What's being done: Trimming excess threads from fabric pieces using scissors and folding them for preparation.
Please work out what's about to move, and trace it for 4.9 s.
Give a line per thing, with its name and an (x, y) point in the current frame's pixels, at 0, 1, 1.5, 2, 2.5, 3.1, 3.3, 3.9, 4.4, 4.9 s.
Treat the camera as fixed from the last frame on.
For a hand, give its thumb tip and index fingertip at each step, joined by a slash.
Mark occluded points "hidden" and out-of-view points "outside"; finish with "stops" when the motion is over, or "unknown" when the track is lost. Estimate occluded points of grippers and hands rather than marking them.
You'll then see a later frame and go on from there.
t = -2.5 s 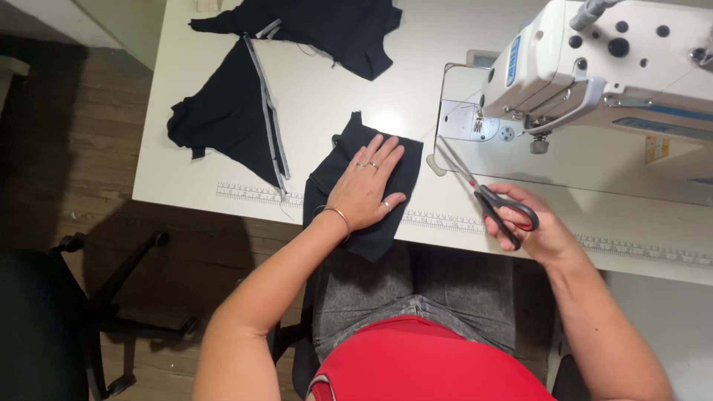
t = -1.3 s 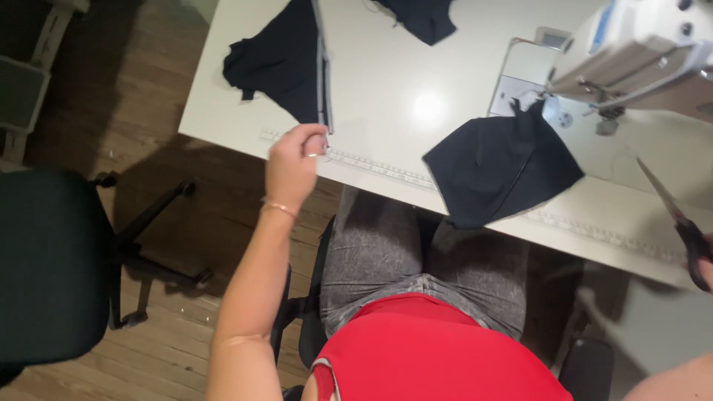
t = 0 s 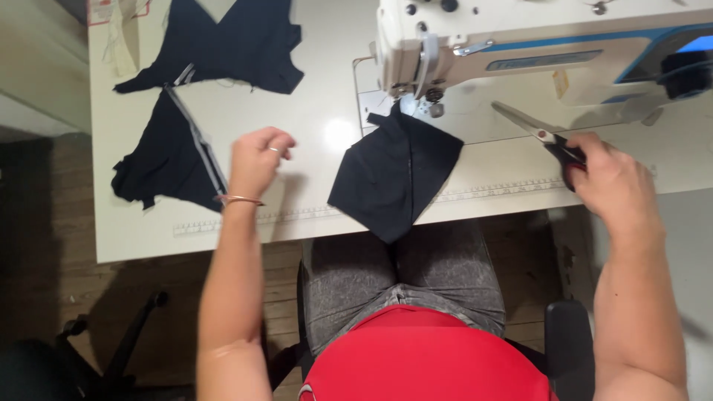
black fabric piece: (396, 173) (325, 181) (295, 157) (299, 156) (309, 182) (297, 197) (281, 201) (302, 198) (320, 202) (340, 190)
left hand: (287, 140)/(295, 146) (252, 171)/(249, 160) (256, 151)/(271, 136) (303, 208)/(300, 205) (230, 220)/(227, 220) (193, 218)/(199, 229) (197, 213)/(196, 220) (204, 218)/(198, 210) (196, 213)/(202, 200) (216, 195)/(229, 183)
right hand: (576, 172)/(573, 144) (376, 166)/(366, 155) (338, 144)/(304, 154) (362, 136)/(351, 125) (357, 149)/(378, 144) (376, 160)/(368, 154) (363, 158)/(353, 154) (370, 173)/(371, 172) (387, 177)/(404, 175) (373, 173)/(369, 167)

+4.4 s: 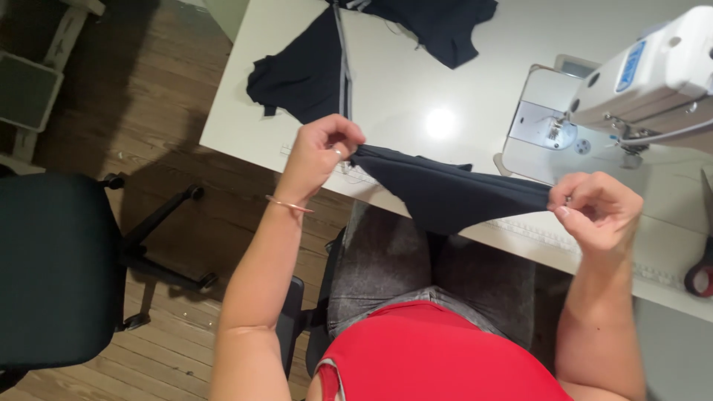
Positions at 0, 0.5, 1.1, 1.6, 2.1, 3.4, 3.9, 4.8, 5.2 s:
black fabric piece: (446, 192) (446, 184) (442, 178) (444, 59) (439, 15) stops
black fabric piece with grey trim: hidden hidden hidden hidden hidden hidden (476, 140) (472, 139) (458, 135)
black fabric piece with grey trim: (303, 74) (303, 74) (303, 74) (303, 74) (318, 86) (462, 119) (342, 73) (328, 86) (328, 86)
left hand: (344, 149)/(362, 141) (354, 138)/(372, 132) (370, 125)/(371, 133) (327, 4)/outside (290, 94)/(282, 80) (481, 164)/(475, 161) (311, 72)/(300, 55) (438, 198)/(434, 183) (433, 165)/(427, 166)
right hand: (556, 206)/(579, 213) (510, 188)/(510, 181) (514, 180)/(523, 165) outside (447, 104)/(433, 94) (542, 199)/(521, 192) (483, 174)/(494, 164) (473, 211)/(485, 192) (473, 187)/(474, 191)

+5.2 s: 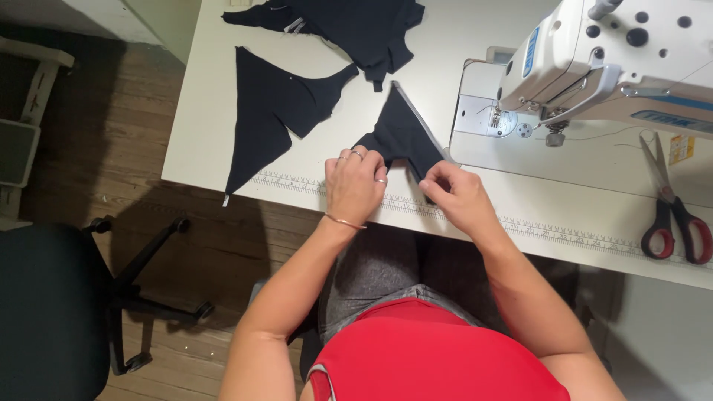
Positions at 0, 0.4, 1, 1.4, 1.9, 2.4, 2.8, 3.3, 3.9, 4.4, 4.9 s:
black fabric piece with grey trim: (401, 136) (404, 180) (467, 183) (464, 185) (437, 191) (439, 190) (441, 188) (443, 183) (443, 176) (452, 176) (461, 167)
left hand: (383, 168)/(378, 169) (376, 177)/(382, 167) (381, 140)/(393, 131) (454, 146)/(442, 144) (432, 136)/(429, 136) (423, 89)/(430, 85) (417, 168)/(418, 165) (435, 161)/(440, 131) (442, 155)/(446, 129) (443, 154)/(445, 134) (443, 142)/(444, 129)
right hand: (423, 184)/(426, 188) (417, 121)/(424, 102) (523, 212)/(529, 221) (492, 170)/(481, 155) (457, 163)/(444, 161) (440, 161)/(444, 165) (463, 149)/(465, 149) (459, 156)/(449, 155) (450, 159)/(445, 161) (482, 155)/(474, 147) (466, 186)/(483, 179)

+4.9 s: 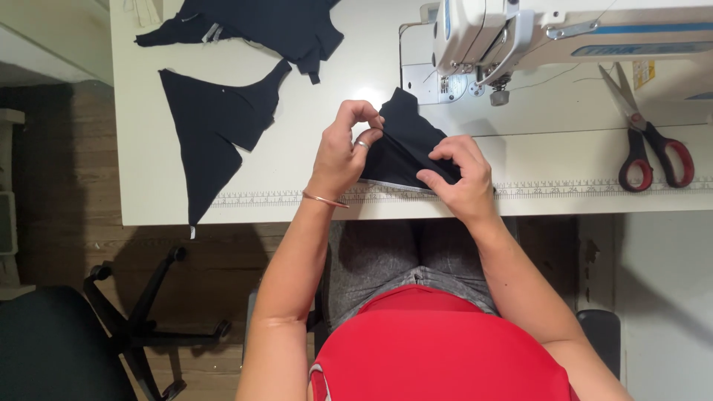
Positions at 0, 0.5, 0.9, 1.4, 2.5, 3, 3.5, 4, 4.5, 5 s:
black fabric piece with grey trim: (407, 150) (406, 149) (396, 153) (311, 200) (402, 175) (387, 142) (379, 118) (375, 123) stops
left hand: (380, 128)/(376, 116) (379, 125)/(375, 105) (368, 138)/(355, 116) (277, 174)/(250, 157) (448, 118)/(441, 93) (447, 152)/(445, 127) (441, 138)/(441, 105) (437, 129)/(443, 98) stops
right hand: (418, 168)/(433, 156) (418, 167)/(430, 163) (426, 169)/(440, 177) (355, 196)/(346, 202) (435, 164)/(434, 152) (436, 155)/(453, 137) (437, 130)/(445, 114) (542, 119)/(532, 102) (663, 141)/outside (701, 136)/(679, 123)

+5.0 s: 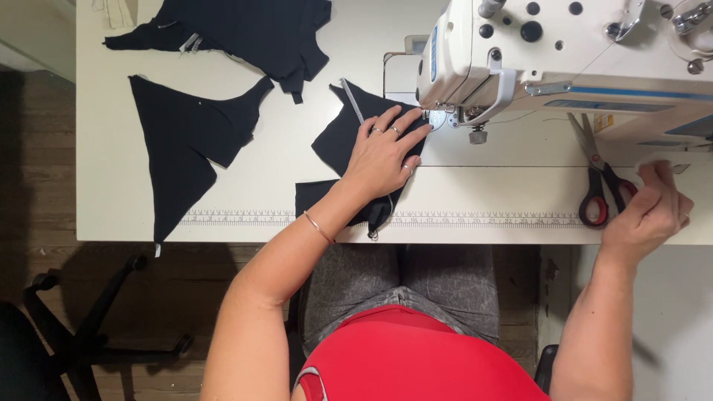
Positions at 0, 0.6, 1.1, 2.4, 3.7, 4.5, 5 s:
scissors with red and black handles: (598, 168) (598, 168) (598, 168) (598, 168) (598, 168) (602, 171) (593, 191)
black fabric piece with grey trim: (354, 150) (368, 147) (364, 141) (363, 142) (367, 128) (363, 113) (349, 106)
left hand: (415, 157)/(429, 128) (411, 184)/(398, 184) (415, 188)/(403, 182) (412, 143)/(416, 122) (422, 133)/(420, 88) (406, 98)/(410, 56) (391, 81)/(388, 37)
right hand: (655, 185)/(637, 170) (450, 153)/(438, 154) (428, 166)/(416, 163) (427, 164)/(423, 146) (522, 156)/(523, 146) (611, 208)/(625, 186) (594, 230)/(605, 197)

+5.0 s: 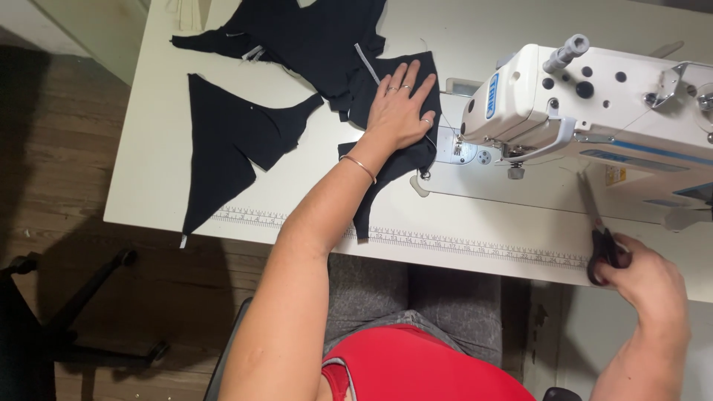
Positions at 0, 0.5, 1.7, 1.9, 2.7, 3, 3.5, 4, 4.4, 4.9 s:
scissors with red and black handles: (600, 234) (475, 241) (576, 204) stops
black fabric piece with grey trim: (388, 128) (383, 145) (363, 197) (363, 197) (398, 204) (378, 207) (365, 193) (395, 200) (390, 190) (389, 195)
left hand: (431, 111)/(432, 74) (419, 132)/(416, 96) (327, 220)/(350, 205) (304, 186)/(317, 181) (371, 204)/(374, 171) (381, 251)/(386, 243) (359, 240)/(350, 213) (336, 204)/(342, 193) (358, 223)/(355, 196) (362, 211)/(358, 201)
right hand: (600, 269)/(610, 241) (496, 266)/(480, 240) (500, 247)/(492, 238) (397, 259)/(399, 245) (446, 221)/(441, 199) (418, 263)/(409, 252) (423, 196)/(432, 195) (441, 222)/(431, 223) (380, 207)/(374, 202) (398, 208)/(396, 199)

